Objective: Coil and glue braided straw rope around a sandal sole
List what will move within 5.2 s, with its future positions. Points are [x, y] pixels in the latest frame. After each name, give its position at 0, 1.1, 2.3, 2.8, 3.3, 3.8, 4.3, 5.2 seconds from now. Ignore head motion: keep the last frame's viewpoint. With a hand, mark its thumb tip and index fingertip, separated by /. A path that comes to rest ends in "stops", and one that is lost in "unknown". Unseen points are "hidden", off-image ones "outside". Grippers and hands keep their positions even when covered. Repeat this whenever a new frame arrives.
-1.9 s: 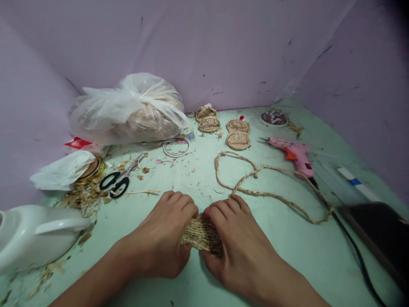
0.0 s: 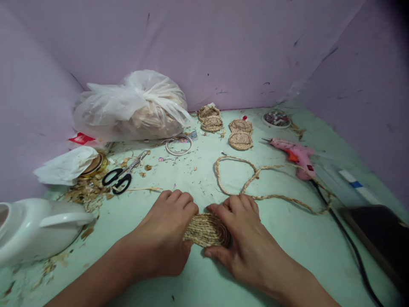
coiled straw sandal sole: [200, 229] [188, 227] [199, 230] [196, 228] [193, 229] stops
left hand: [187, 241]/[195, 224] [180, 239]/[182, 219] [189, 240]/[197, 225] [191, 239]/[196, 223] [190, 239]/[196, 228] [189, 238]/[194, 232] [190, 239]/[195, 233] [190, 239]/[194, 235]
right hand: [204, 248]/[209, 217] [197, 238]/[195, 221] [225, 212]/[211, 215] [203, 239]/[203, 223] [202, 238]/[195, 235] [201, 237]/[194, 235] stops

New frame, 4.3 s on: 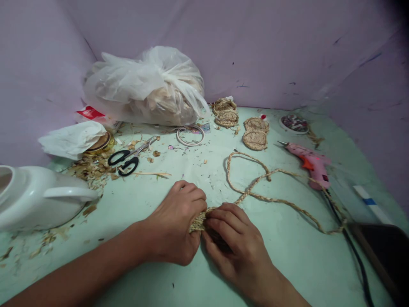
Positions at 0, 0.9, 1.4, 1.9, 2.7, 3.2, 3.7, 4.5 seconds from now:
coiled straw sandal sole: [199, 222] [198, 223] [198, 223] [207, 225] [218, 221] [218, 221] [230, 245] [223, 236]
braided straw rope: [266, 175] [265, 176] [265, 176] [254, 170] stops
pink hot glue gun: [313, 161] [313, 161] [313, 161] [313, 161] [316, 159] [295, 150] [261, 136] [334, 209]
left hand: [195, 231]/[201, 225] [195, 231]/[200, 227] [194, 229]/[200, 227] [194, 233]/[205, 220] [201, 224]/[214, 211] [199, 225]/[214, 212] [206, 243]/[224, 231] [204, 237]/[221, 224]
right hand: [208, 231]/[202, 228] [207, 230]/[200, 229] [207, 232]/[201, 229] [234, 230]/[238, 217] [318, 175]/[322, 176] unknown

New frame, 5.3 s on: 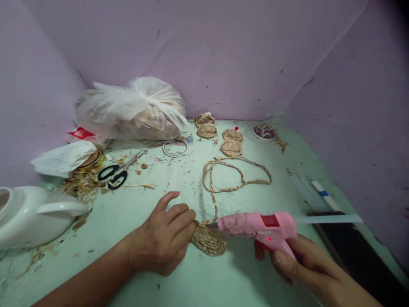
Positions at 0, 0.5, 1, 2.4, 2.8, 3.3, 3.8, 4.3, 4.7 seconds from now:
coiled straw sandal sole: [203, 238] [202, 238] [203, 236] [203, 232] [203, 233] [202, 233] [203, 231] [201, 229] [201, 228]
pink hot glue gun: [263, 229] [264, 229] [264, 229] [282, 243] [277, 241] [279, 242] [288, 248] [289, 253] [289, 254]
left hand: [187, 236]/[197, 228] [187, 235]/[197, 227] [188, 234]/[197, 226] [188, 231]/[198, 223] [189, 231]/[198, 224] [189, 231]/[198, 224] [188, 228]/[197, 222] [185, 226]/[196, 220] [185, 225]/[197, 218]
right hand: [271, 254]/[262, 260] [268, 253]/[262, 258] [269, 252]/[268, 262] [296, 257]/[268, 267] [291, 256]/[272, 275] [294, 257]/[279, 277] [305, 264]/[293, 287] [309, 271]/[297, 295] [310, 273]/[298, 294]

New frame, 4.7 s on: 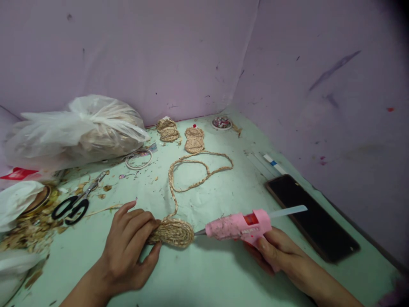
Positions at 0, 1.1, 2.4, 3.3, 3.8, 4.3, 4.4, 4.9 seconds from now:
coiled straw sandal sole: [169, 233] [156, 242] [157, 242] [159, 239] stops
braided straw rope: [197, 171] [197, 171] [205, 179] [210, 181] [217, 187] stops
pink hot glue gun: [245, 228] [241, 155] stops
left hand: [154, 236]/[160, 225] [146, 253]/[154, 235] [146, 255]/[154, 235] [146, 253]/[154, 234] stops
right hand: [255, 238]/[256, 259] [230, 164]/[234, 164] [193, 222]/[177, 229] [196, 229]/[187, 237] [198, 232]/[194, 239] [196, 239]/[194, 244] [194, 240]/[192, 246] [194, 237]/[190, 249]

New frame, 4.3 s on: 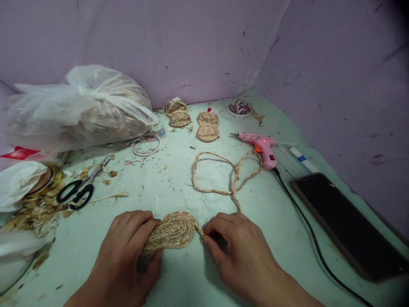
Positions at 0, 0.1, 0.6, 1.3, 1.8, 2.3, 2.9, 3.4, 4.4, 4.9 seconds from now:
braided straw rope: [233, 183] [233, 183] [231, 183] [230, 182] [230, 180] [222, 182] [214, 188] [213, 188] stops
left hand: [156, 247]/[160, 224] [156, 247]/[160, 225] [155, 248]/[161, 225] [155, 247]/[161, 226] [156, 244]/[159, 226] [158, 248]/[161, 232] [159, 251]/[159, 235] [157, 251]/[159, 236] [158, 250]/[162, 241] [159, 248]/[160, 242]
right hand: [208, 237]/[205, 242] [206, 238]/[204, 244] [207, 236]/[202, 247] [204, 248]/[198, 249] [206, 246]/[193, 226] [187, 242]/[178, 229] [171, 240]/[148, 209] [171, 237]/[161, 229] [174, 236]/[161, 234] [172, 236]/[158, 239]

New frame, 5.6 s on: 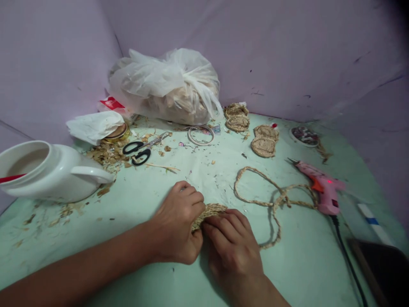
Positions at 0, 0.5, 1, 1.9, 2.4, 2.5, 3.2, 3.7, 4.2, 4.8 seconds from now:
coiled straw sandal sole: [205, 214] [206, 215] [197, 221] [202, 220] [202, 218] [203, 217] [204, 218] [198, 215] [208, 212] [206, 200]
braided straw rope: [275, 203] [278, 209] [285, 218] [287, 208] [287, 209] [287, 209] [282, 214] [279, 198] [281, 195] [272, 191]
left hand: [196, 230]/[199, 226] [196, 231]/[201, 228] [179, 193]/[185, 177] [169, 230]/[185, 199] [172, 228]/[188, 191] [176, 221]/[192, 190] [175, 189]/[191, 184] [169, 193]/[167, 200] [206, 233]/[199, 206] [203, 207]/[192, 201]
right hand: [217, 233]/[200, 228] [215, 233]/[200, 233] [207, 233]/[199, 230] [266, 224]/[254, 214] [231, 238]/[236, 196] [227, 238]/[233, 196] [232, 259]/[231, 262] [235, 247]/[225, 238] [257, 235]/[246, 227] [361, 210]/[354, 201]

